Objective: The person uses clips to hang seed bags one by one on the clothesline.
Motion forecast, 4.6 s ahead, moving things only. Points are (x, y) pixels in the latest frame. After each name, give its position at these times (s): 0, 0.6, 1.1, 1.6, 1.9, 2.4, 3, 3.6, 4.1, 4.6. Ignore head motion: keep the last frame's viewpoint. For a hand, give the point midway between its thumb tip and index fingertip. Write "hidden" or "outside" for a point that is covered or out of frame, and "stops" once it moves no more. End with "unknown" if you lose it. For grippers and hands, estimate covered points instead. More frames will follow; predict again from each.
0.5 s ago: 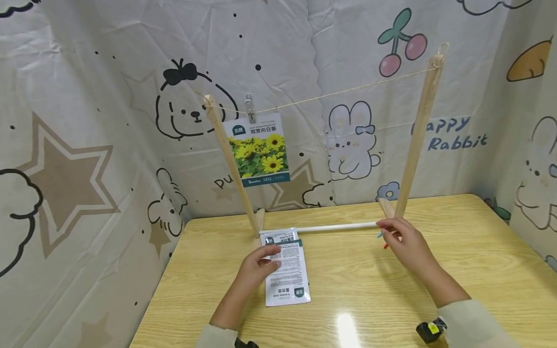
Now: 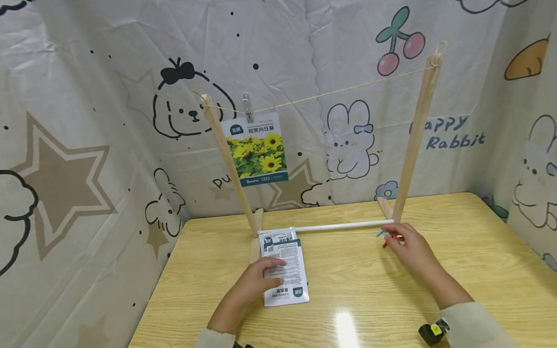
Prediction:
lavender seed packet: (285, 272) (285, 272) (284, 271) (285, 267) (284, 264) (283, 261) (285, 257) (283, 251) (280, 248) (278, 244)
left hand: (285, 269) (290, 283) (291, 285) (291, 285) (290, 285) (287, 275) (281, 267) (275, 262) (273, 256) (270, 252)
right hand: (381, 230) (379, 235) (380, 239) (381, 241) (383, 242) (381, 242) (381, 242) stops

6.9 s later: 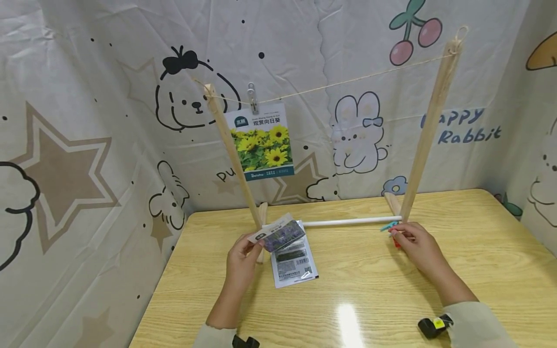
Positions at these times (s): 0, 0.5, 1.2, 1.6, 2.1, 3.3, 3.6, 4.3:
lavender seed packet: (278, 233) (278, 233) (280, 234) (281, 236) (283, 236) (284, 225) (283, 221) (285, 214)
left hand: (264, 235) (264, 236) (263, 234) (265, 235) (267, 235) (267, 223) (267, 219) (268, 211)

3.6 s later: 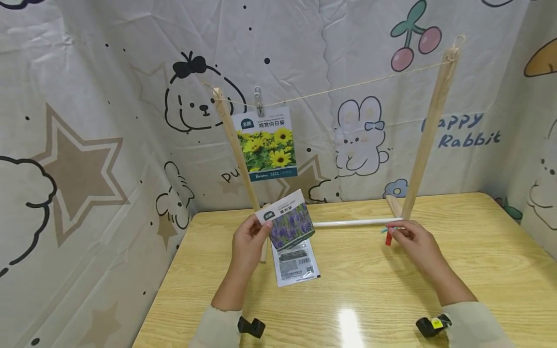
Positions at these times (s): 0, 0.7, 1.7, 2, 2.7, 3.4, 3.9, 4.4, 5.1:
lavender seed packet: (286, 220) (288, 214) (289, 206) (291, 203) (294, 199) (295, 194) (296, 190) (298, 186) (302, 179)
red clothes clip: (389, 236) (392, 233) (394, 226) (395, 224) (395, 221) (395, 214) (396, 212) (398, 211) (402, 205)
left hand: (270, 218) (272, 211) (273, 202) (274, 199) (279, 193) (278, 189) (279, 185) (282, 181) (284, 173)
right hand: (385, 226) (387, 223) (391, 214) (391, 213) (391, 209) (389, 204) (388, 202) (391, 201) (396, 197)

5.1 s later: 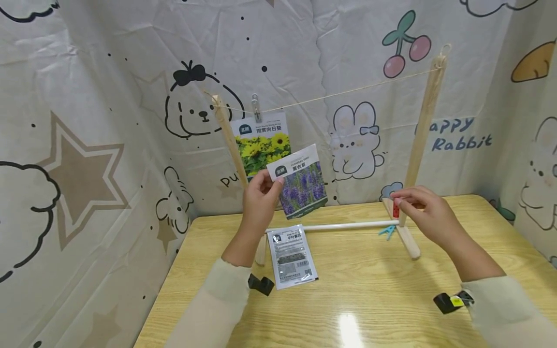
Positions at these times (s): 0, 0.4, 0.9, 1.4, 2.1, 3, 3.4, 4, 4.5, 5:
lavender seed packet: (298, 182) (300, 179) (303, 175) (306, 170) (306, 163) (309, 158) (310, 155) (312, 156) (312, 153) (312, 150)
red clothes clip: (396, 207) (396, 202) (398, 194) (400, 186) (403, 176) (396, 163) (393, 152) (384, 135) (372, 124) (362, 114)
left hand: (282, 176) (282, 172) (283, 166) (286, 160) (286, 152) (289, 147) (290, 144) (292, 144) (292, 141) (291, 139)
right hand: (390, 199) (388, 194) (391, 186) (394, 178) (395, 170) (392, 158) (389, 149) (382, 134) (371, 122) (364, 113)

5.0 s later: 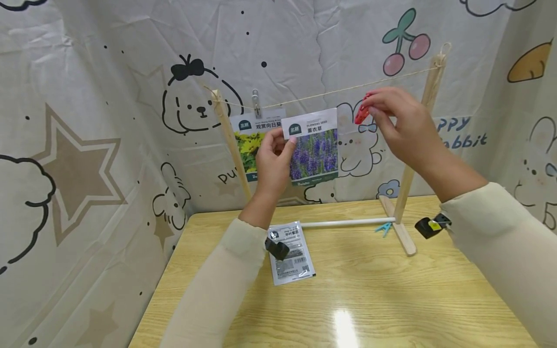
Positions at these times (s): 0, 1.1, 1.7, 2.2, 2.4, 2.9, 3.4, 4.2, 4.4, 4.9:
red clothes clip: (363, 111) (343, 87) (331, 82) (322, 86) (320, 89) (315, 98) stops
right hand: (365, 110) (346, 85) (332, 75) (324, 77) (323, 80) (317, 88) stops

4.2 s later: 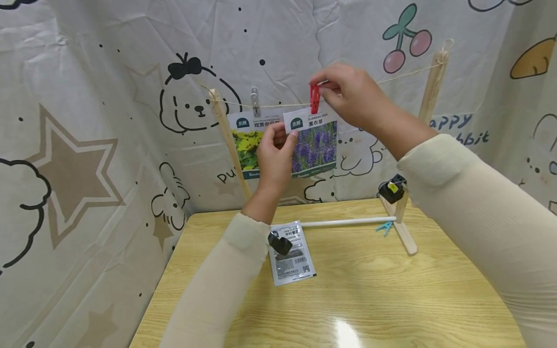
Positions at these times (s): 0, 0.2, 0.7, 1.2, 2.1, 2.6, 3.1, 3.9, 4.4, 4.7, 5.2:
left hand: (293, 130) (293, 130) (292, 132) (290, 133) (286, 138) (288, 146) (290, 152) (288, 161) (285, 168) (284, 172) (280, 177)
right hand: (316, 91) (316, 91) (319, 90) (329, 89) (336, 106) (339, 119) (343, 127) (346, 139) (348, 147) (349, 151) (350, 155)

